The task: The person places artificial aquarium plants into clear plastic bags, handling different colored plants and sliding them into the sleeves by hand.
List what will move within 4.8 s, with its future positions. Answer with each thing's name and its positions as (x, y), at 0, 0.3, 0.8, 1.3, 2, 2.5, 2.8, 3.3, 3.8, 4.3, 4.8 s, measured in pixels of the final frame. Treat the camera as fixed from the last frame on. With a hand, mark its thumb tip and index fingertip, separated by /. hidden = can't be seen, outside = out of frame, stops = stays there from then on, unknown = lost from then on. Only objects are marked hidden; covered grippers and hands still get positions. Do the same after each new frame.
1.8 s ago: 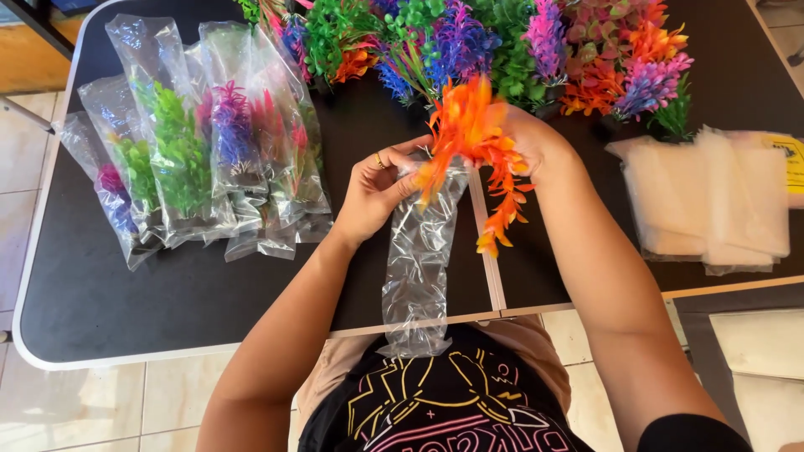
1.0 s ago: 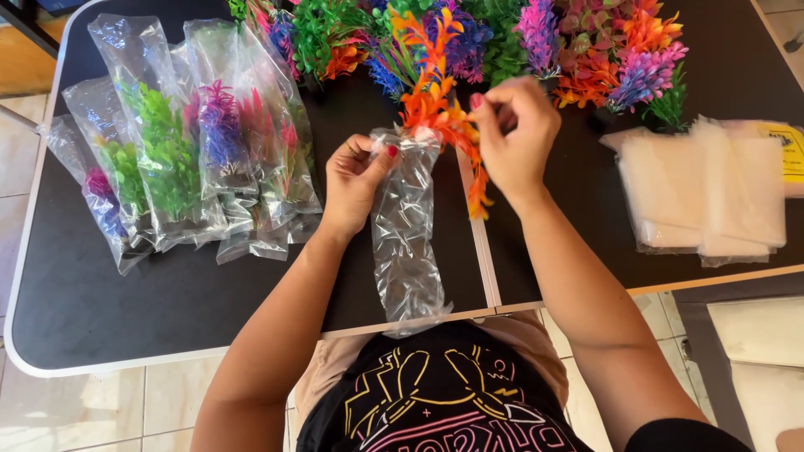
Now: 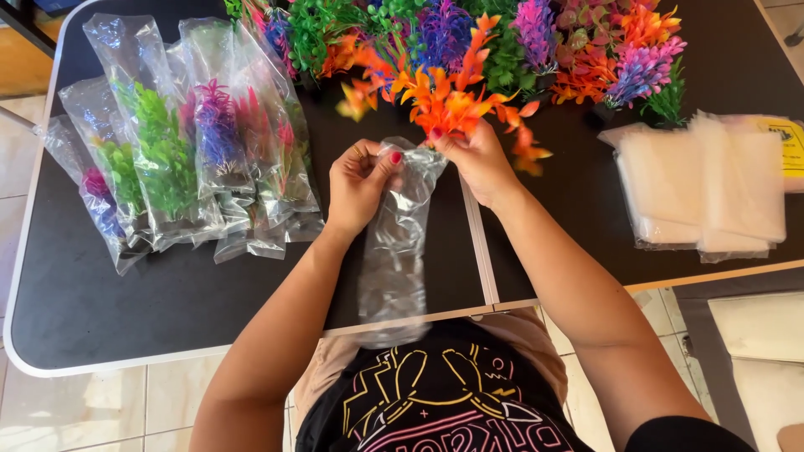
orange artificial plant: (446, 107) (450, 110) (448, 114) (461, 83) (480, 93) (479, 97) (472, 105) (470, 103) (460, 109) (452, 111) (443, 111)
clear plastic bag: (397, 241) (398, 240) (412, 239) (399, 243) (404, 251) (407, 254) (409, 258) (403, 265) (396, 268) (384, 271) (381, 271)
left hand: (401, 153)/(395, 160) (390, 146)/(378, 161) (398, 151)/(380, 160) (399, 153)/(383, 164) (414, 165)/(389, 165) (410, 162)/(397, 161) (417, 167)/(396, 159) (411, 162)/(402, 161) (402, 156)/(391, 169) (406, 162)/(391, 174) (398, 154)/(383, 171)
right hand: (425, 130)/(432, 113) (421, 140)/(425, 121) (413, 152)/(430, 126) (441, 132)/(451, 98) (437, 133)/(464, 94) (432, 135)/(478, 94) (424, 142)/(462, 104) (425, 141)/(452, 109) (419, 148)/(455, 112) (415, 155)/(449, 109) (399, 174)/(428, 118)

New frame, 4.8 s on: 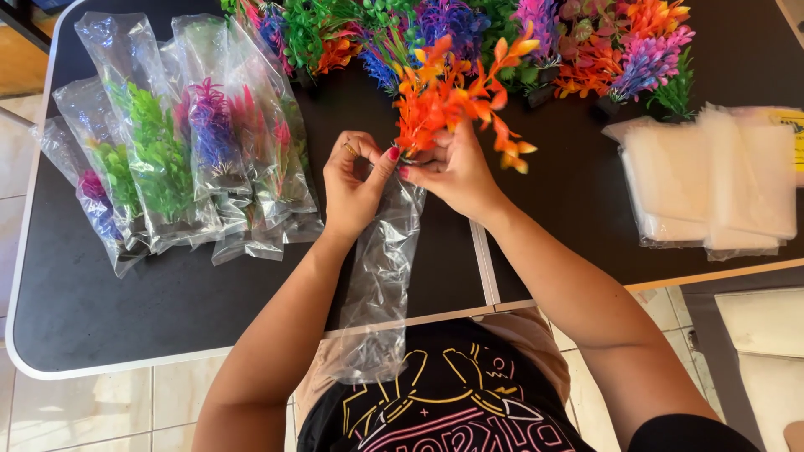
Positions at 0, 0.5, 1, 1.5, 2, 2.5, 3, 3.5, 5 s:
orange artificial plant: (442, 105) (438, 98) (418, 121) (412, 117) (399, 110) (395, 117) (403, 123) (403, 136) (390, 130)
clear plastic bag: (381, 270) (403, 266) (376, 278) (410, 271) (424, 265) (425, 261) (417, 263) (410, 261) (427, 244)
left hand: (396, 151)/(381, 168) (385, 153)/(379, 166) (397, 154)/(392, 160) (411, 169)/(401, 167) (409, 158)/(396, 167) (404, 162)/(392, 172) (398, 159)/(382, 161) (391, 149)/(383, 156) (380, 150)/(362, 154)
right hand: (398, 170)/(427, 112) (412, 157)/(427, 106) (405, 190)/(401, 137) (402, 166)/(411, 143) (415, 139)/(427, 121) (403, 160)/(406, 145) (410, 155)/(417, 154) (410, 151)/(415, 154) (395, 177)/(398, 172)

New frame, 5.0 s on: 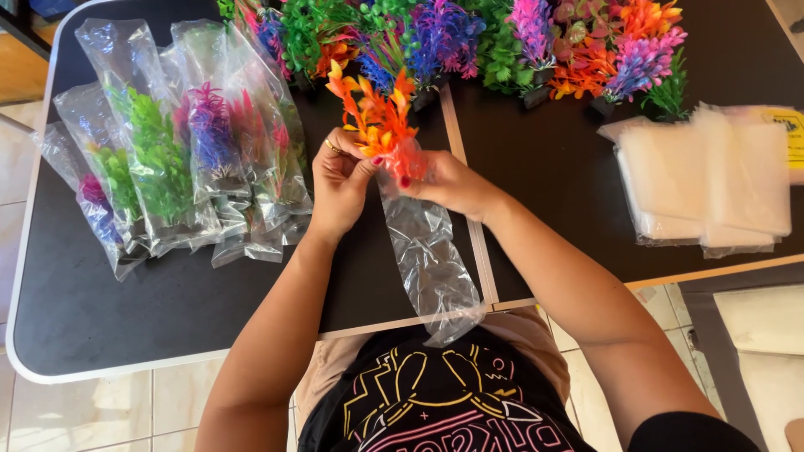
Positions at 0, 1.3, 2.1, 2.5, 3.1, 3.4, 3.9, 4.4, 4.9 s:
orange artificial plant: (387, 132) (401, 130) (394, 130) (388, 131) (398, 117) (396, 122) (398, 153) (404, 149) (395, 169)
clear plastic bag: (425, 245) (423, 244) (421, 239) (419, 238) (422, 227) (420, 230) (417, 238) (394, 233) (386, 245)
left hand: (378, 152)/(359, 156) (368, 147)/(362, 149) (408, 172)/(389, 169) (402, 171)/(380, 156) (375, 143)/(367, 133) (376, 148)/(372, 146) (370, 144)/(370, 146) (374, 145)/(373, 147) (369, 144)/(366, 144)
right hand: (392, 178)/(396, 174) (388, 181)/(398, 163) (396, 179)/(402, 128) (383, 194)/(399, 125) (414, 146)/(412, 105) (408, 149)/(412, 126) (406, 150)/(414, 163) (411, 141)/(428, 164) (394, 173)/(404, 181)

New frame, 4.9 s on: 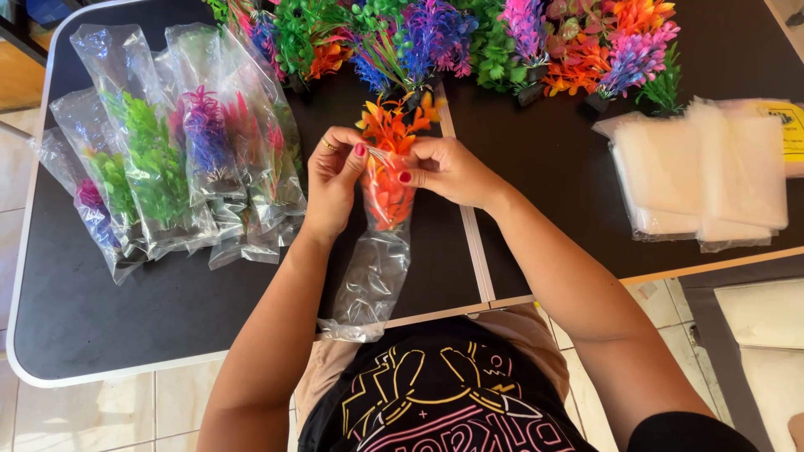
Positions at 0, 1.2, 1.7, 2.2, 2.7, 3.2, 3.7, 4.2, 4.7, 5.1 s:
orange artificial plant: (391, 168) (415, 132) (421, 136) (414, 145) (422, 154) (397, 128) (395, 142) (397, 156) stops
clear plastic bag: (383, 245) (401, 216) (405, 220) (403, 227) (402, 233) (412, 212) (414, 222) (417, 230) (411, 242) (424, 237)
left hand: (364, 143)/(361, 144) (418, 200)/(411, 184) (418, 199)/(416, 174) (422, 209)/(408, 184) (419, 214)/(417, 182) (400, 169)/(393, 158) (376, 152)/(369, 145) (376, 158)/(371, 146) (363, 148)/(364, 155) (357, 151)/(357, 150)
right hand: (389, 172)/(400, 180) (432, 119)/(442, 119) (436, 129)/(440, 124) (427, 130)/(430, 136) (484, 82)/(480, 97) (392, 167)/(397, 148) (392, 180)/(390, 146) (395, 190)/(390, 163) (395, 201)/(384, 171) (402, 200)/(386, 160)

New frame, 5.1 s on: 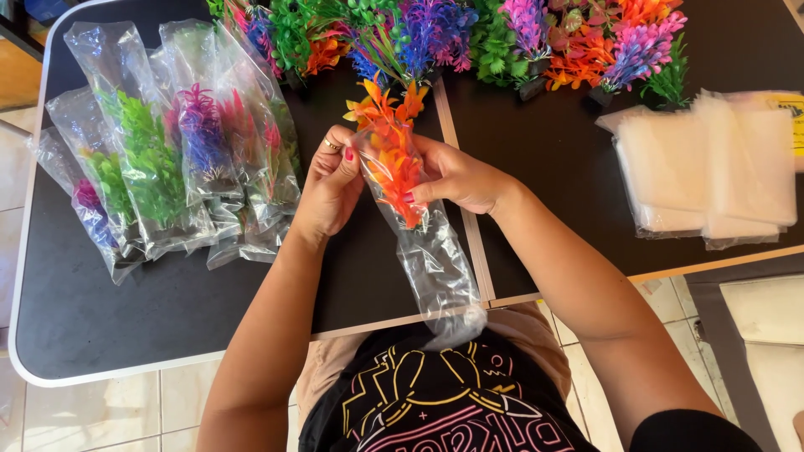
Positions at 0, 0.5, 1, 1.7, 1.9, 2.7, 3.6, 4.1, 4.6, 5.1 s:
orange artificial plant: (392, 156) (392, 162) (399, 163) (401, 153) (396, 147) (392, 170) (400, 175) (399, 190) (395, 210) (400, 181)
clear plastic bag: (422, 236) (415, 240) (424, 239) (426, 236) (422, 225) (400, 244) (411, 241) (404, 253) (392, 260) (402, 238)
left hand: (353, 149)/(354, 148) (347, 145)/(350, 145) (363, 154)/(357, 154) (371, 151)/(359, 155) (364, 143)/(351, 149) (361, 142)/(349, 148) (376, 149)/(366, 142) (378, 156)/(371, 157) (376, 156)/(369, 157) (379, 148)/(369, 130)
right hand: (399, 199)/(383, 159) (395, 177)/(384, 153) (399, 195)/(393, 176) (406, 177)/(395, 143) (400, 158)/(411, 120) (405, 148)/(405, 148) (413, 132)/(410, 137) (405, 155)/(405, 144) (399, 165)/(400, 178) (405, 140)/(412, 138)

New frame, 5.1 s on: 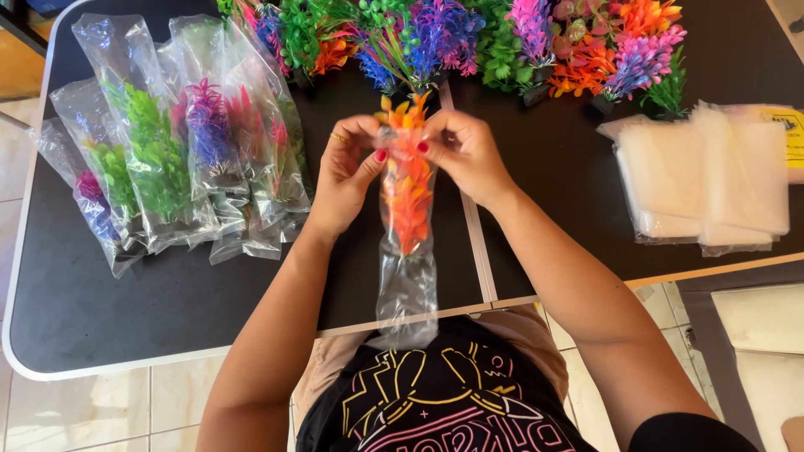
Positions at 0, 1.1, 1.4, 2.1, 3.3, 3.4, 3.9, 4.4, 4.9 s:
orange artificial plant: (407, 182) (437, 155) (435, 158) (436, 154) (456, 176) (456, 173) (468, 166) (437, 114) (469, 102)
clear plastic bag: (407, 239) (415, 206) (418, 202) (418, 195) (432, 205) (432, 204) (440, 197) (422, 151) (453, 141)
left hand: (388, 149)/(378, 131) (418, 226)/(430, 201) (416, 232)/(425, 200) (414, 226)/(424, 194) (417, 238)/(414, 207) (417, 239)/(415, 208) (417, 241)/(425, 225) (414, 209)/(415, 189) (408, 258)/(429, 224)
right hand: (413, 141)/(420, 140) (475, 98)/(492, 97) (476, 101)/(487, 76) (477, 105)/(482, 86) (488, 102)/(485, 90) (484, 106)/(483, 73) (502, 77)/(538, 24) (515, 68)/(507, 71) (496, 86)/(493, 69)

